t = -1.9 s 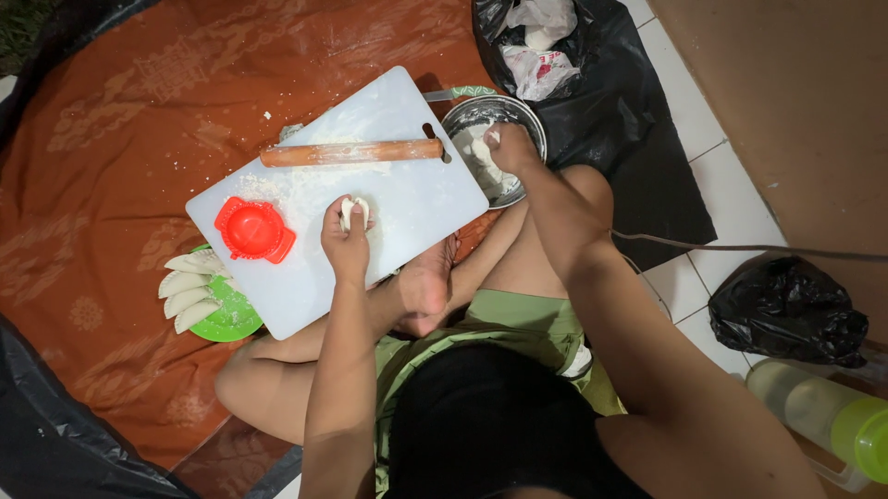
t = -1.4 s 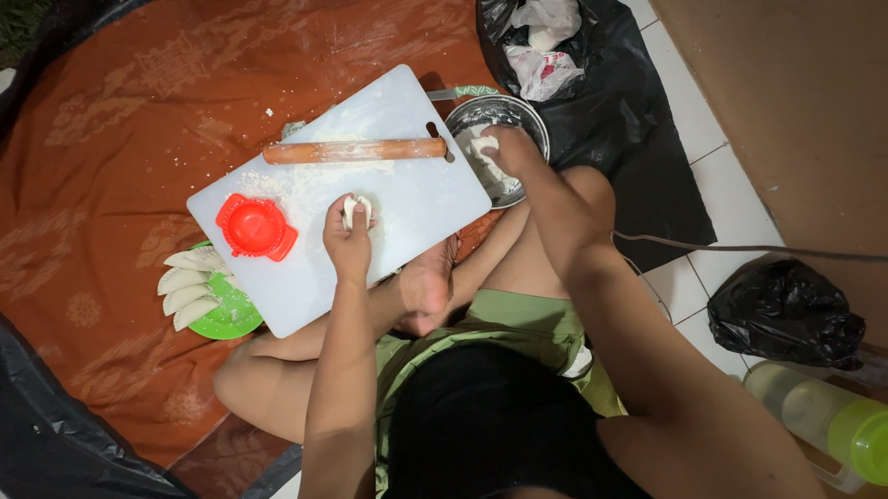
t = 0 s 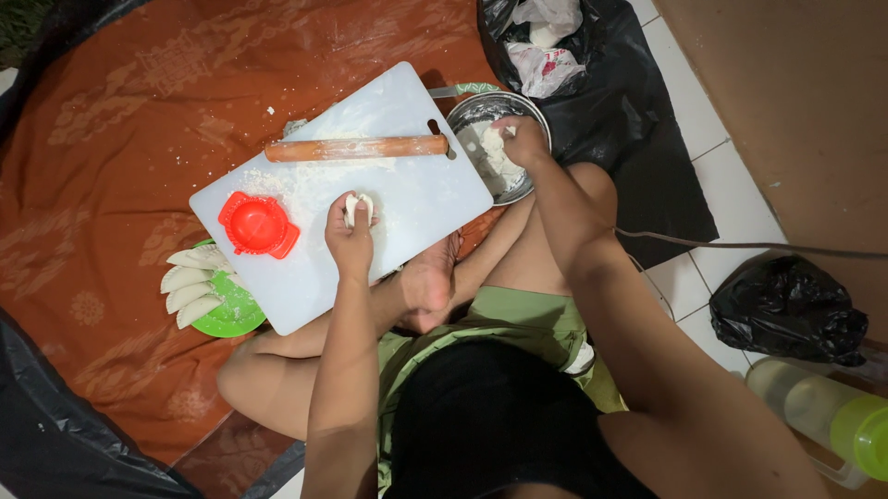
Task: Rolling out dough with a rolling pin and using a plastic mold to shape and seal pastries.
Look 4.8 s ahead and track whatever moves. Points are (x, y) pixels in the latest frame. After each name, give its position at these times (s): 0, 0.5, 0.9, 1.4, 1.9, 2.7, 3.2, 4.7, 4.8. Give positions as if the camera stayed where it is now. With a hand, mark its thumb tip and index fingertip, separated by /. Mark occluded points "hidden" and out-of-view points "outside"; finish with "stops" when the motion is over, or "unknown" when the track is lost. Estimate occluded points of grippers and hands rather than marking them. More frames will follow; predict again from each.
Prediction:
small piece of white dough: hidden hidden hidden hidden (508, 128) (509, 137) (513, 140) (507, 147) (476, 151)
right hand: (503, 131)/(493, 128) (493, 147)/(490, 131) (498, 140)/(500, 136) (495, 139)/(505, 135) (497, 127)/(504, 126) (509, 111)/(507, 113) (522, 94)/(514, 127) (510, 126)/(514, 118) (475, 162)/(483, 129)

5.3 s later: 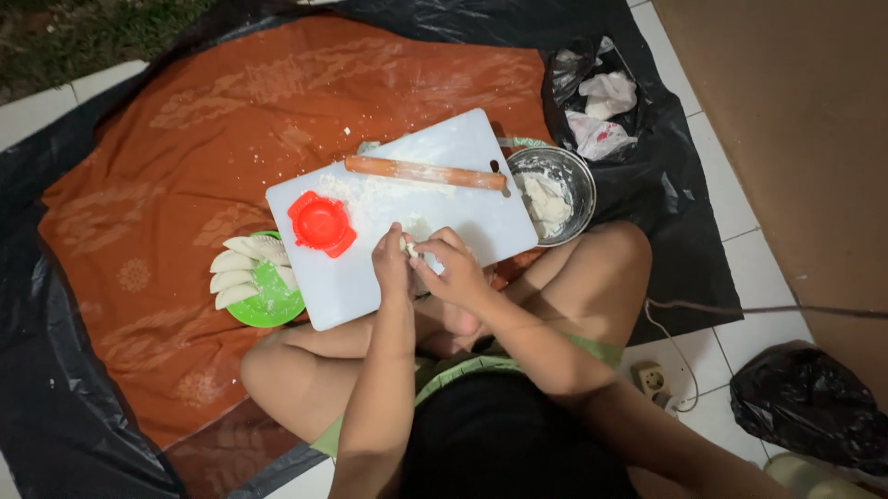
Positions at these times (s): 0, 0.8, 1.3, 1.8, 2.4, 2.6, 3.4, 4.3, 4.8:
white dough ball: (409, 247) (415, 238) (389, 255) (398, 255) (416, 241) (384, 254) (445, 245) (401, 250) (450, 238)
left hand: (394, 224)/(406, 238) (391, 233)/(411, 230) (375, 233)/(390, 241) (367, 226)/(399, 229) (403, 235)/(403, 221) (384, 233)/(392, 234) (385, 241)/(401, 233) (376, 228)/(391, 224) (375, 247)/(406, 236)
right hand: (414, 260)/(413, 251) (419, 225)/(435, 212) (419, 256)/(407, 228) (400, 256)/(383, 246) (434, 219)/(424, 233) (427, 249)/(404, 222) (413, 249)/(439, 256) (409, 256)/(390, 246) (418, 240)/(444, 245)

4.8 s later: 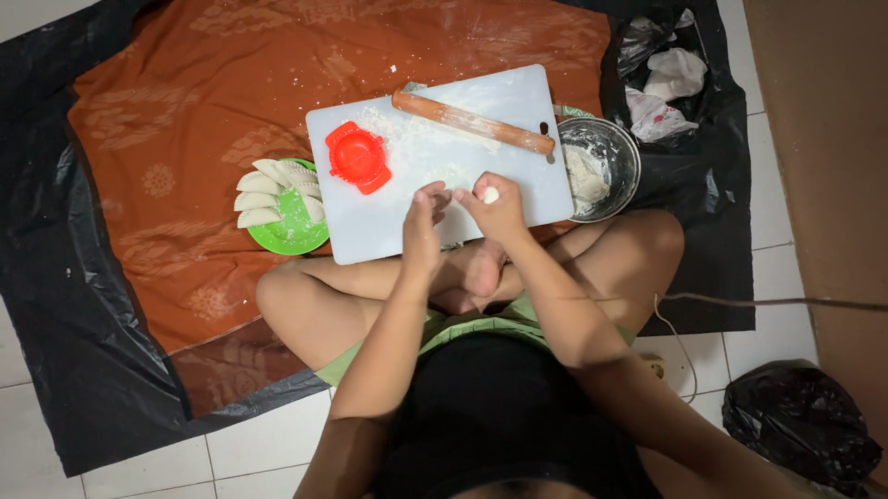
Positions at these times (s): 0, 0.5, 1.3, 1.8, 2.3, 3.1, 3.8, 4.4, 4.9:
white dough ball: (490, 195) (420, 197) (440, 215) (454, 215) (456, 220) (448, 214) (452, 209) (456, 209) (460, 214)
left hand: (415, 190)/(444, 185) (422, 167)/(438, 186) (431, 182)/(446, 192) (439, 182)/(451, 190) (430, 189)/(452, 202) (453, 188)/(433, 179) (461, 197)/(456, 186) (479, 217)/(465, 185) (467, 212)/(457, 187)
right hand: (455, 192)/(481, 202) (469, 221)/(453, 181) (441, 225)/(438, 221) (452, 223)/(451, 206) (449, 246)/(446, 208) (453, 229)/(455, 208) (463, 217)/(486, 186) (477, 223)/(494, 189) (472, 232)/(483, 198)

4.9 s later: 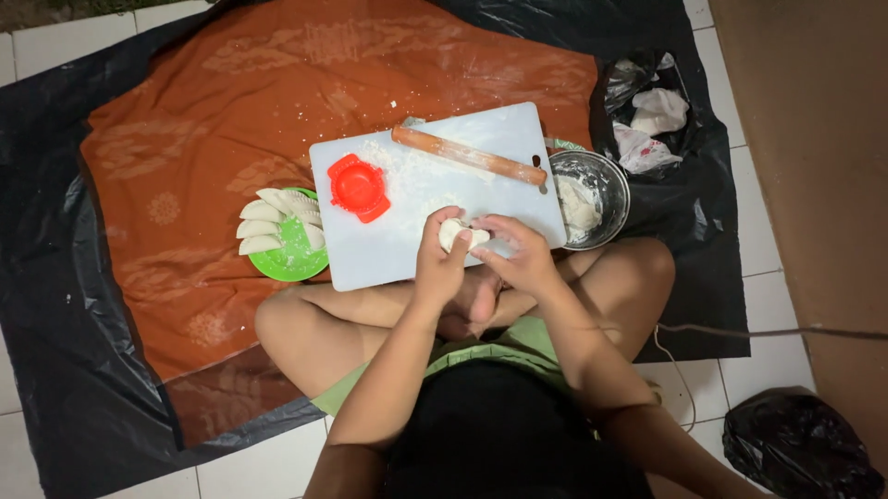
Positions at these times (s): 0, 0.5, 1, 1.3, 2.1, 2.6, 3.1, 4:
left hand: (464, 233)/(454, 210) (475, 254)/(465, 226) (475, 249)/(469, 220) (479, 249)/(465, 222) (476, 243)/(472, 222) (474, 243)/(463, 223) (471, 231)/(463, 217) (477, 240)/(468, 219)
right hand: (469, 253)/(480, 220) (480, 251)/(480, 241) (481, 244)/(478, 232) (485, 242)/(481, 232) (484, 238)/(479, 238) (479, 249)/(483, 230) (479, 240)/(485, 222) (499, 233)/(510, 216)

